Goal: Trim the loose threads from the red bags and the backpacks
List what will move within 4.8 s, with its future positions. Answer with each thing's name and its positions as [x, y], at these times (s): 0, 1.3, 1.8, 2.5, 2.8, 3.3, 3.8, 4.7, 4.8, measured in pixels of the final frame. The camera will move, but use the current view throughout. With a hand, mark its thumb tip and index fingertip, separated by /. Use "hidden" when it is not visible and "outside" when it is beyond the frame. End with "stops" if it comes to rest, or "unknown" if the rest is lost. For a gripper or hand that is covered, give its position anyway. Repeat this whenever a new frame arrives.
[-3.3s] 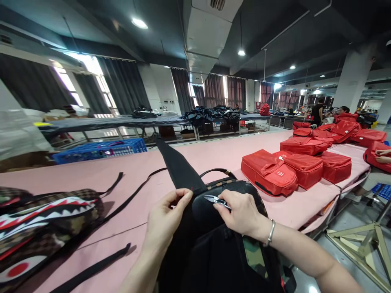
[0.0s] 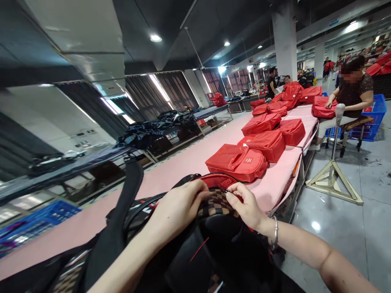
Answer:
checkered camo shark backpack: [211, 248] [210, 250] [181, 267] [204, 230] [202, 221] [207, 234] [215, 253] [214, 242] [213, 243]
red-handled thread snips: hidden [231, 195] [231, 214] [220, 172] [247, 189] [262, 203] [257, 231] outside outside
left hand: [208, 192]/[203, 200] [206, 189]/[206, 196] [106, 208]/[98, 208] [150, 250]/[169, 231] [184, 248]/[183, 234] [181, 267]/[157, 269] outside outside outside

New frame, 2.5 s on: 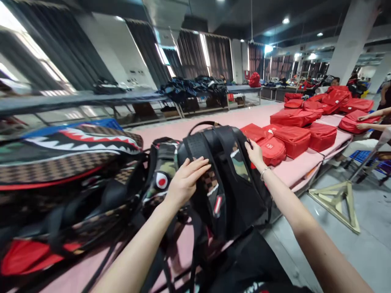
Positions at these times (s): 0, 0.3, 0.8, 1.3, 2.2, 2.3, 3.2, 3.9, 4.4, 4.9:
checkered camo shark backpack: [226, 181] [221, 175] [223, 186] [228, 202] [227, 194] stops
red-handled thread snips: [249, 143] [263, 169] [273, 185] [262, 204] [232, 255] [232, 256] [234, 255] [229, 259] [228, 258] [226, 243]
left hand: [193, 173]/[206, 168] [206, 187]/[207, 177] [200, 199]/[183, 192] [203, 238]/[202, 230] [220, 266]/[222, 267] [219, 266]/[221, 267] [212, 271]/[218, 276] [220, 269]/[217, 266] [221, 270]/[219, 267] [227, 271]/[215, 260]
right hand: [246, 145]/[246, 142] [262, 167]/[260, 170] [269, 183]/[271, 191] unknown

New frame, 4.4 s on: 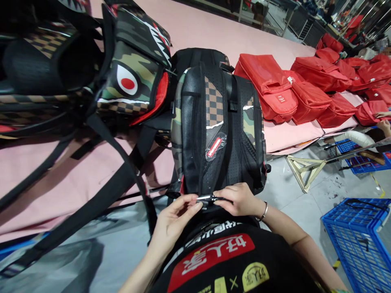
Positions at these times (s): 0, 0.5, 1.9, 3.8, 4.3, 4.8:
checkered camo shark backpack: [220, 134] [221, 135] [220, 139] [198, 158] [204, 154] [201, 158]
red-handled thread snips: [210, 198] [210, 184] [204, 199] hidden hidden [228, 176]
left hand: [200, 206]/[196, 200] [206, 207]/[193, 194] [190, 208]/[192, 206] [213, 174]/[212, 171] [221, 169]/[217, 163] [185, 172]/[189, 167]
right hand: [216, 204]/[214, 196] [205, 188]/[213, 194] [205, 208]/[208, 198] unknown

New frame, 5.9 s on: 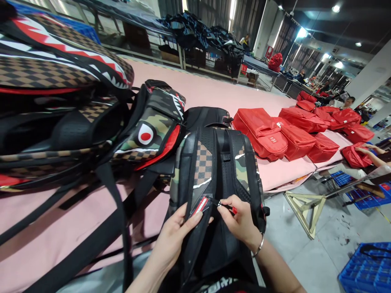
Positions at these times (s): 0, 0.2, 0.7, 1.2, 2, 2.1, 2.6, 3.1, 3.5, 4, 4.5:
checkered camo shark backpack: [217, 199] [217, 200] [216, 203] [216, 203] [204, 215] [205, 208] [207, 207] [207, 207] stops
red-handled thread snips: [226, 207] [227, 207] [227, 195] [210, 201] [200, 186] [211, 181] [208, 186] [200, 186] [194, 191] [197, 190] [190, 197]
left hand: [203, 214]/[202, 204] [202, 213]/[202, 204] [198, 217]/[197, 205] [195, 233]/[196, 213] [172, 240]/[168, 222] [175, 234]/[176, 213] [175, 232]/[178, 209] [173, 232]/[179, 208] [175, 230]/[180, 206] [177, 231]/[182, 205] [178, 230]/[184, 203]
right hand: [220, 210]/[219, 206] [220, 210]/[221, 206] [219, 197]/[221, 197] [205, 208]/[206, 200] [199, 194]/[200, 185] [204, 187]/[206, 180] [205, 193]/[208, 189] [194, 198]/[197, 193] [190, 205]/[193, 196] [195, 200]/[198, 192] [184, 213]/[189, 202]

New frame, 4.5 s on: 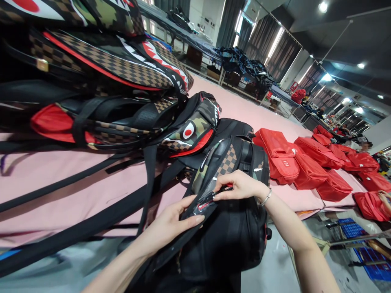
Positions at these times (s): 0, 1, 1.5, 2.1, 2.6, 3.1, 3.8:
checkered camo shark backpack: [226, 208] [225, 208] [225, 208] [223, 210] [220, 208] [218, 211] [227, 210]
red-handled thread snips: [220, 191] [229, 185] [224, 189] [215, 200] [218, 209] [221, 220] [229, 227]
clear plastic label film: [203, 206] [203, 206] [203, 206] [210, 206] [214, 207] [213, 207] [194, 205]
left hand: [205, 216]/[209, 196] [200, 215]/[205, 199] [204, 216]/[208, 200] [209, 221]/[214, 206] [205, 225]/[200, 208] [199, 216]/[200, 218] [179, 213]/[178, 220]
right hand: [214, 203]/[217, 196] [227, 190]/[226, 184] [223, 194]/[222, 188] [220, 203]/[211, 203] [227, 216]/[226, 207] [221, 230]/[227, 212] [226, 234]/[228, 226]

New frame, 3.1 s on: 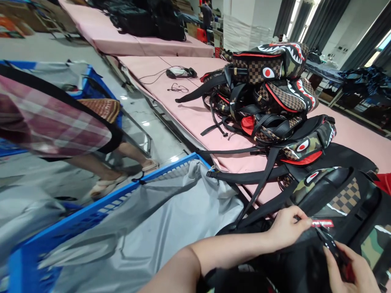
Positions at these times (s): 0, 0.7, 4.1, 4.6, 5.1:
checkered camo shark backpack: [327, 232] [338, 240] [266, 219] [265, 220] [268, 225]
red-handled thread snips: [330, 244] [337, 259] [299, 252] outside outside
clear plastic label film: [316, 222] [323, 212] hidden hidden hidden
left hand: [313, 222]/[308, 224] [302, 207]/[294, 210] [224, 214]/[227, 217] [233, 215]/[228, 205] [247, 182]/[242, 183]
right hand: [330, 253]/[337, 242] [334, 264]/[335, 256] [300, 249]/[285, 243] [321, 282]/[311, 266] [317, 281]/[308, 267]

